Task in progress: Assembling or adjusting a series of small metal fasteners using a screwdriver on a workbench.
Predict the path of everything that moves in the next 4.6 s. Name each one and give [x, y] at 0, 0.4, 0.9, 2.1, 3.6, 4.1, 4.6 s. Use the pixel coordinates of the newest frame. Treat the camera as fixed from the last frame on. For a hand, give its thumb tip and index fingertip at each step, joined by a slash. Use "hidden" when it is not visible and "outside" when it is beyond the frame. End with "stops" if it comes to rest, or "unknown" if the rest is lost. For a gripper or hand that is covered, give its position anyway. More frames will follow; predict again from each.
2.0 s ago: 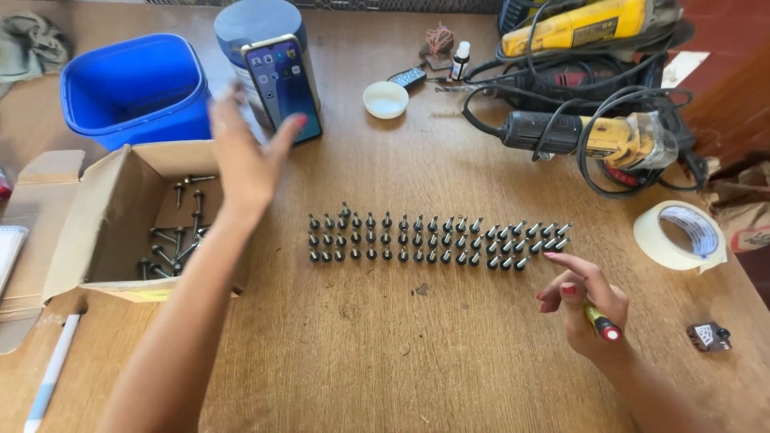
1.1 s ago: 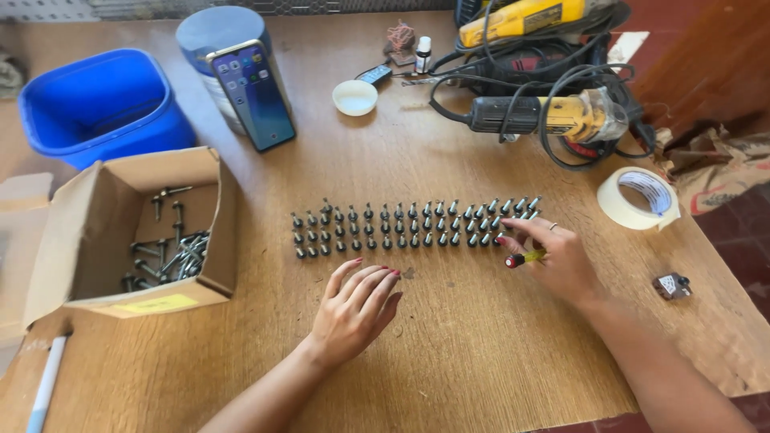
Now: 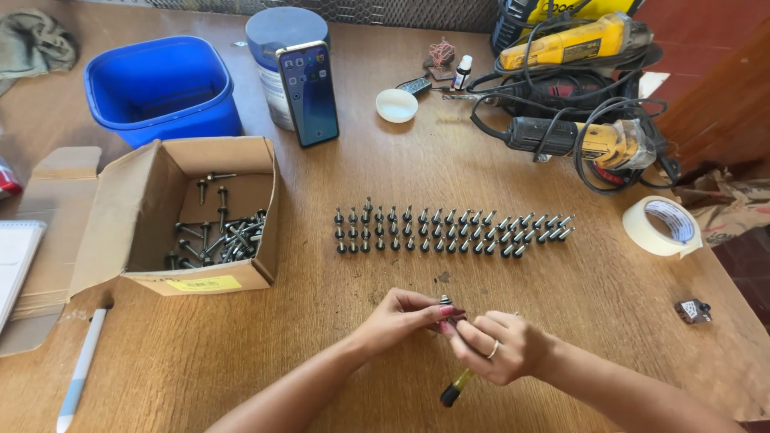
yellow screwdriver with black and red cap: [461, 381] [536, 329] [517, 312] [525, 345] [516, 352] [518, 353] [511, 351]
metal screw with black washer: [445, 306] [440, 287] [444, 284] [457, 299] [448, 303] stops
left hand: [447, 313]/[460, 309] [440, 302]/[449, 306] [438, 301]/[448, 303] [448, 316]/[464, 338] stops
right hand: [461, 342]/[448, 328] [498, 302]/[480, 318] [467, 312]/[472, 297] [469, 325]/[481, 326] [463, 330]/[475, 327] stops

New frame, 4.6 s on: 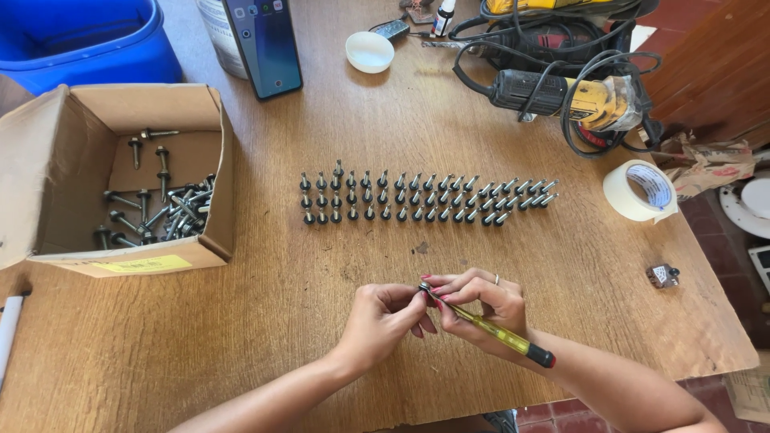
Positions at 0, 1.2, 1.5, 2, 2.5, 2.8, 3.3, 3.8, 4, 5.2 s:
left hand: [428, 295]/[439, 313] [430, 294]/[440, 295] [426, 285]/[437, 298] [425, 288]/[435, 291] [427, 291]/[437, 290] [426, 292]/[434, 288] [427, 289]/[438, 301] [425, 289]/[431, 294] [425, 290]/[431, 290] [421, 287]/[431, 297]

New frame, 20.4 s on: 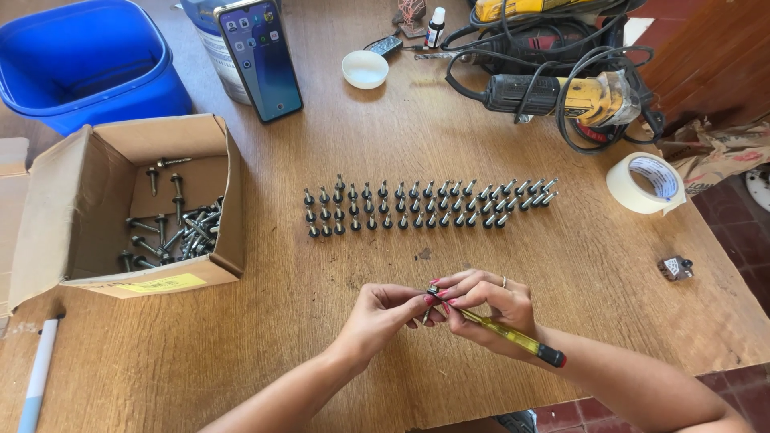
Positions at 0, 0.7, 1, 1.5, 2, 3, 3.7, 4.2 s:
left hand: [433, 298]/[442, 305] [434, 306]/[437, 301] [433, 302]/[445, 311] [435, 302]/[441, 304] [434, 302]/[436, 290] [432, 299]/[438, 290] [441, 309]/[441, 292] [431, 298]/[443, 303]

